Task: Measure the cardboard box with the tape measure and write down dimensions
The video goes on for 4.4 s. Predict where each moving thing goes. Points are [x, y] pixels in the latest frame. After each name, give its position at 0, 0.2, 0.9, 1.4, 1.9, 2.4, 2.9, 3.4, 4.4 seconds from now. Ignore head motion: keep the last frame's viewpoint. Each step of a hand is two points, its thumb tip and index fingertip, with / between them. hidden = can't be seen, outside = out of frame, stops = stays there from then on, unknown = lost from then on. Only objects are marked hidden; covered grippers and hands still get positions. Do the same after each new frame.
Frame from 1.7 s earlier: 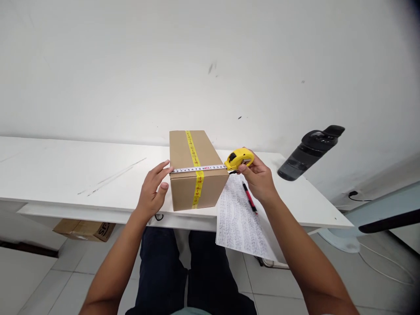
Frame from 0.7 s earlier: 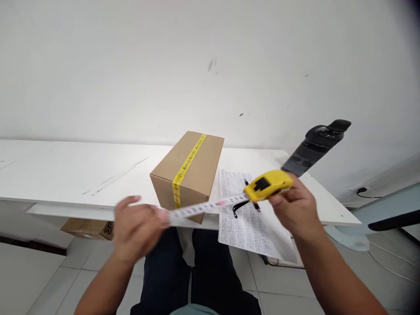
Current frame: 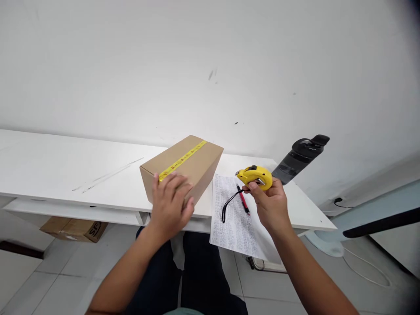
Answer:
cardboard box with yellow tape: [182, 171] [178, 179] [173, 179] stops
yellow tape measure: [255, 178] [260, 175] [228, 207] [241, 170] [236, 168] [235, 171] [235, 171] [236, 172] [210, 230]
left hand: [188, 196]/[192, 186] [147, 197]/[145, 186] [135, 221]/[131, 207] [91, 186]/[96, 175] [112, 190]/[116, 175] [110, 179]/[108, 169] [114, 175]/[111, 164] [122, 183]/[125, 173] [157, 242]/[152, 244]
right hand: [249, 182]/[259, 179] [254, 180]/[263, 176] [229, 220]/[233, 197] [241, 174]/[242, 162] [237, 176]/[240, 160] [238, 179]/[241, 163] [236, 179]/[241, 162] [235, 179]/[241, 162] [214, 244]/[220, 217]

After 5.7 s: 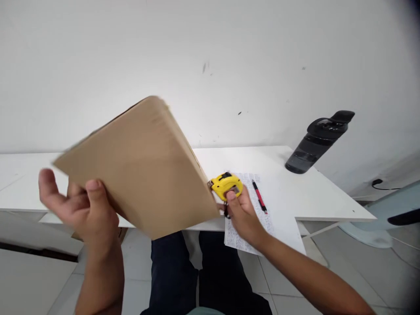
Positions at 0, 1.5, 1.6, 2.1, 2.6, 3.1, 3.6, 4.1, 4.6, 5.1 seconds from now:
cardboard box with yellow tape: [141, 166] [179, 189] [179, 189] [179, 189] [180, 190] [167, 177] [164, 157] stops
yellow tape measure: [226, 186] [231, 220] [233, 219] [205, 207] [206, 208] [197, 181] [226, 237] [226, 232] [228, 178] [210, 171]
red and black pen: [260, 197] [260, 197] [260, 197] [260, 197] [260, 197] [260, 197] [260, 197] [260, 197] [243, 196] [246, 174]
handwritten sheet of paper: [264, 214] [264, 214] [264, 214] [264, 214] [264, 214] [264, 214] [264, 214] [264, 214] [239, 225] [227, 221]
left hand: [102, 181]/[62, 166] [121, 173]/[127, 165] [119, 170]/[125, 164] [145, 177]/[152, 167] [149, 175]/[152, 170] [139, 162]/[137, 167] [192, 241]/[190, 239] [237, 238]/[231, 218] [237, 187]/[231, 172] [218, 176]/[211, 165]
right hand: [229, 188]/[225, 181] [227, 228]/[231, 212] [228, 225]/[233, 205] [205, 216]/[195, 199] [204, 219]/[202, 193] [201, 185]/[196, 176] [229, 237]/[226, 235] [247, 230]/[238, 216] [236, 181]/[231, 179] [230, 162]/[228, 172]

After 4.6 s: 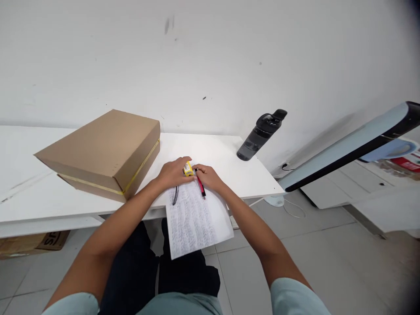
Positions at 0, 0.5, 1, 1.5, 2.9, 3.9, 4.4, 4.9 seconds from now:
yellow tape measure: [188, 169] [169, 162] stops
red and black pen: [201, 186] [204, 165] [202, 170] [201, 168] stops
handwritten sheet of paper: [196, 214] [184, 211] stops
left hand: [195, 178]/[191, 162] [178, 167]/[171, 155] stops
right hand: [195, 172]/[191, 170] [190, 153]/[188, 162] [182, 166]/[185, 176] [183, 168]/[185, 176] [184, 167]/[187, 175] stops

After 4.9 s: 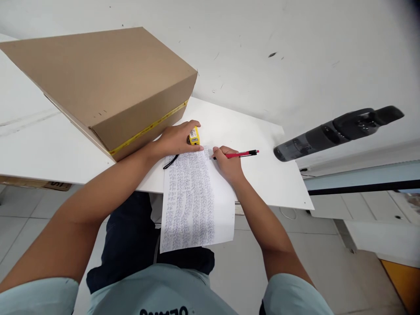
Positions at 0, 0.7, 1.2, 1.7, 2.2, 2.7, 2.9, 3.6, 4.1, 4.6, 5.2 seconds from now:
cardboard box with yellow tape: [113, 88] [113, 88] [113, 88] [113, 88] [113, 88] [113, 88] [113, 88] [113, 88] [113, 88] [113, 88] [125, 130]
yellow tape measure: [194, 136] [194, 136] [191, 137] [213, 217] [217, 299] [188, 308] [183, 297] [183, 277] [252, 234] [204, 155] [194, 142]
red and black pen: [237, 155] [237, 155] [223, 151] [218, 138] stops
left hand: [203, 149]/[200, 128] [203, 149]/[200, 128] [200, 150]/[197, 127] [222, 238]/[218, 183] [180, 308]/outside outside outside [153, 272]/[152, 269] outside [42, 47]/[48, 60] [62, 104]/[12, 123]
right hand: [214, 148]/[213, 159] [213, 148]/[213, 160] [221, 145]/[222, 139] [242, 196]/[209, 167] outside/[205, 260] outside/[181, 280] outside/[180, 272] [177, 290]/[180, 255] [230, 237]/[252, 221] [198, 178]/[212, 142] [190, 158]/[191, 117]

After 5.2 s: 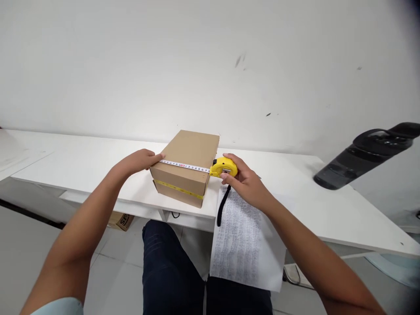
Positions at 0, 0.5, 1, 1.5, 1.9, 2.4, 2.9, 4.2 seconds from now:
yellow tape measure: [224, 167] [226, 168] [240, 233] [240, 195] [237, 177] [243, 168] [220, 200] [255, 189]
left hand: [167, 158]/[152, 167] [163, 154]/[152, 164] [203, 220]/[200, 246] [213, 183]/[203, 171] [178, 189]/[180, 174] [179, 212]/[173, 190] [178, 211]/[184, 216] [166, 214]/[170, 211]
right hand: [222, 174]/[220, 155] [224, 175]/[222, 157] [240, 240]/[235, 213] [245, 196]/[242, 190] [239, 176]/[240, 175] [246, 174]/[251, 163] [227, 208]/[223, 194] [260, 201]/[254, 182]

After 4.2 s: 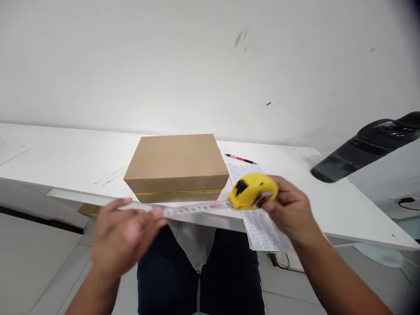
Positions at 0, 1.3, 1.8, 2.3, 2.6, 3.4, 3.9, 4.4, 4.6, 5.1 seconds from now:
cardboard box with yellow tape: [177, 168] [197, 177] [198, 176] [198, 176] [198, 176] [195, 173] [161, 157] stops
yellow tape measure: [253, 192] [210, 232] [233, 218] [260, 194] [259, 159] [253, 162] [217, 199] [228, 228] [230, 219] [238, 165]
handwritten sheet of paper: [266, 214] [266, 214] [266, 214] [266, 214] [266, 214] [266, 214] [266, 214] [266, 214] [266, 214] [242, 214]
left hand: [153, 220]/[154, 223] [161, 126]/[143, 112] [191, 231]/[207, 237] [137, 200]/[135, 192] [146, 198]/[151, 191] [166, 191]/[162, 174] unknown
right hand: [257, 203]/[251, 182] [224, 244]/[216, 216] [248, 230]/[238, 197] [270, 202]/[267, 170] [270, 162]/[266, 141] [257, 168]/[253, 145] [228, 206]/[213, 174] [247, 242]/[226, 215] [250, 222]/[229, 206] [251, 175]/[249, 168]

